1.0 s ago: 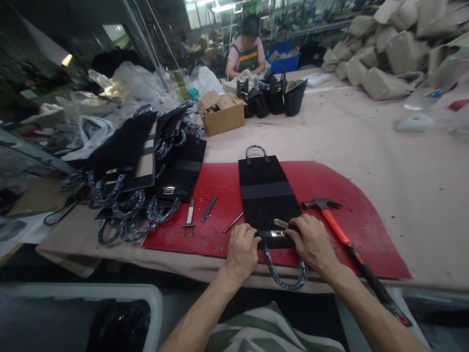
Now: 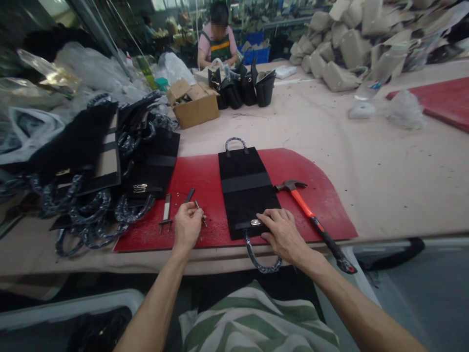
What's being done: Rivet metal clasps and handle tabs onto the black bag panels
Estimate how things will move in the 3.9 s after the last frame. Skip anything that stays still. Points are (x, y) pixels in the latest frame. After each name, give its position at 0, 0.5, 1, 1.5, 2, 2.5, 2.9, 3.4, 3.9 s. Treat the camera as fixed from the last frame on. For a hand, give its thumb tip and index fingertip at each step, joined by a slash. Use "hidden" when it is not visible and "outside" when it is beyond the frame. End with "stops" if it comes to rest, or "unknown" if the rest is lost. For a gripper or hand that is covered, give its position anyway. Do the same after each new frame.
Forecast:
two-pronged silver punch: (166, 212) (166, 212) (167, 207) (167, 203) (169, 199) (214, 204) (212, 206) (210, 207) (220, 211)
thin round metal punch: (199, 210) (187, 203) (180, 193) (178, 200) stops
left hand: (202, 208)/(196, 204) (193, 207)/(192, 205) (177, 196)/(177, 195) (172, 210)/(165, 214) (175, 202)/(170, 204) (222, 211)/(219, 207) (220, 214)/(220, 209) (220, 215)/(219, 210) (228, 218)/(228, 214)
right hand: (267, 231)/(258, 217) (250, 223)/(248, 216) (251, 221)/(248, 214) (250, 221)/(248, 213) (251, 223)/(247, 215) stops

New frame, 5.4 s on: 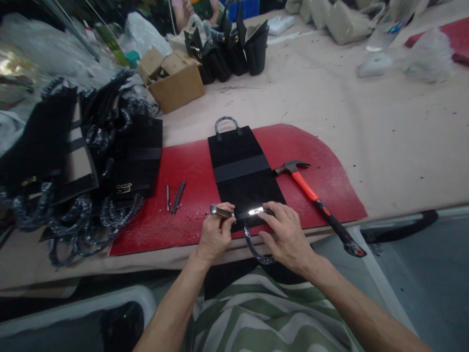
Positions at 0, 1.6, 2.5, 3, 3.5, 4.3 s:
black bag panel with handles: (243, 176) (243, 176) (244, 178) (244, 178) (235, 178) (230, 182)
two-pronged silver punch: (222, 212) (234, 206) (231, 222) (207, 210) (234, 207) (239, 205)
left hand: (231, 217)/(233, 214) (236, 217)/(240, 212) (234, 222)/(237, 217) (224, 216)/(226, 211) (246, 210)/(247, 208) (252, 210)/(252, 206)

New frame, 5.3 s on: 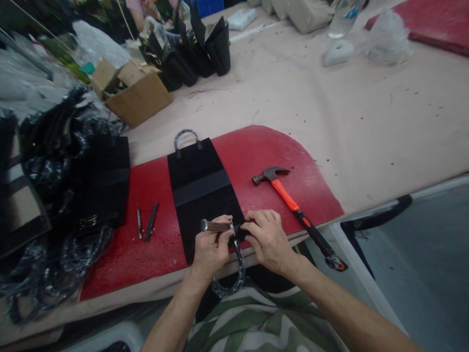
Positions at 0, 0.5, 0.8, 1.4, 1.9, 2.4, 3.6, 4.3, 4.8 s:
orange and black claw hammer: (295, 209) (295, 209) (295, 209) (295, 209) (295, 209) (294, 208) (314, 245) (295, 206) (295, 206)
two-pronged silver punch: (217, 226) (215, 216) (216, 217) (218, 216) (224, 222) (226, 222) (236, 222) (232, 222) (173, 209)
left hand: (228, 228)/(231, 223) (227, 225)/(230, 222) (226, 225)/(231, 221) (228, 225)/(232, 221) (232, 228)/(235, 222) (234, 230)/(236, 223) (236, 231)/(240, 228) (237, 231)/(240, 227) (182, 212)/(187, 214)
right hand: (249, 234)/(242, 230) (255, 244)/(242, 239) (251, 244)/(237, 236) (256, 244)/(237, 236) (259, 253)/(242, 242) (298, 220)/(297, 214) (306, 258)/(325, 271) (245, 236)/(236, 218) (243, 236)/(235, 217)

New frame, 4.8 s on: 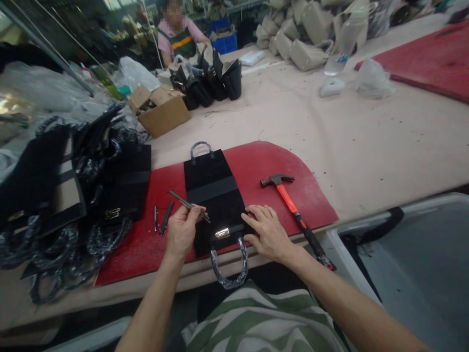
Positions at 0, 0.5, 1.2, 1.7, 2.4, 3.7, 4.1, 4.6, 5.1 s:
two-pronged silver punch: (188, 205) (171, 222) (166, 237) stops
dark flat chisel punch: (166, 218) (166, 218) (166, 218) (166, 218) (166, 218) (204, 220) (205, 223) (205, 230) (209, 228)
left hand: (198, 207)/(200, 211) (183, 235)/(181, 233) (194, 247)/(206, 245) (197, 253)/(208, 242) (188, 240)/(193, 230) (209, 224)/(206, 217) (212, 228)/(211, 223) (212, 232)/(214, 227) (215, 230)/(218, 227)
right hand: (247, 234)/(241, 217) (247, 232)/(240, 218) (247, 230)/(240, 236) (236, 243)/(234, 235) (236, 236)/(231, 225) (237, 238)/(232, 227) (238, 237)/(233, 227) (238, 238)/(233, 227) (242, 231)/(237, 223)

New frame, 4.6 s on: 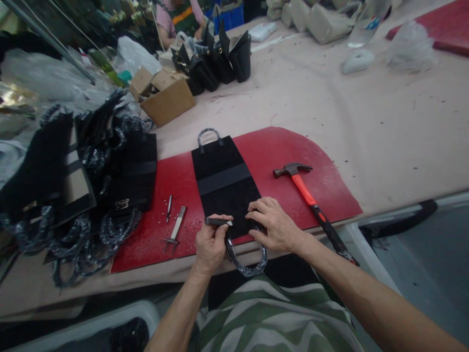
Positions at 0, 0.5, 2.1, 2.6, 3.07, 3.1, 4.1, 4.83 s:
orange and black claw hammer: (312, 204) (312, 204) hidden (290, 202) (295, 203) stops
dark flat chisel punch: (217, 222) (220, 221) (232, 218) (228, 220) (228, 226) (229, 226) (224, 220) (232, 219)
left hand: (224, 225)/(226, 220) (227, 223)/(231, 220) (233, 225)/(236, 219) (232, 226)/(234, 221) (232, 227)/(234, 223) (233, 228)/(235, 224) (232, 223)/(233, 218) (236, 223)/(239, 219)

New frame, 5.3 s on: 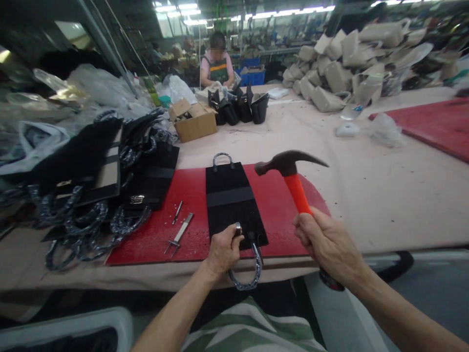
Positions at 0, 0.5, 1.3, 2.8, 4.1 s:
orange and black claw hammer: (305, 213) (297, 242) (291, 232) stops
thin round metal punch: (177, 211) (177, 211) (177, 211) (179, 207) (227, 225)
dark flat chisel punch: (238, 229) (239, 230) (239, 230) (192, 221) (192, 221)
left hand: (239, 236)/(242, 232) (238, 237)/(242, 233) (242, 238)/(244, 237) (176, 219)/(177, 222) (232, 224)/(226, 223)
right hand: (294, 220)/(297, 234) (300, 242)/(307, 255) (244, 245)/(242, 224) (243, 245)/(241, 225) (241, 250)/(240, 226)

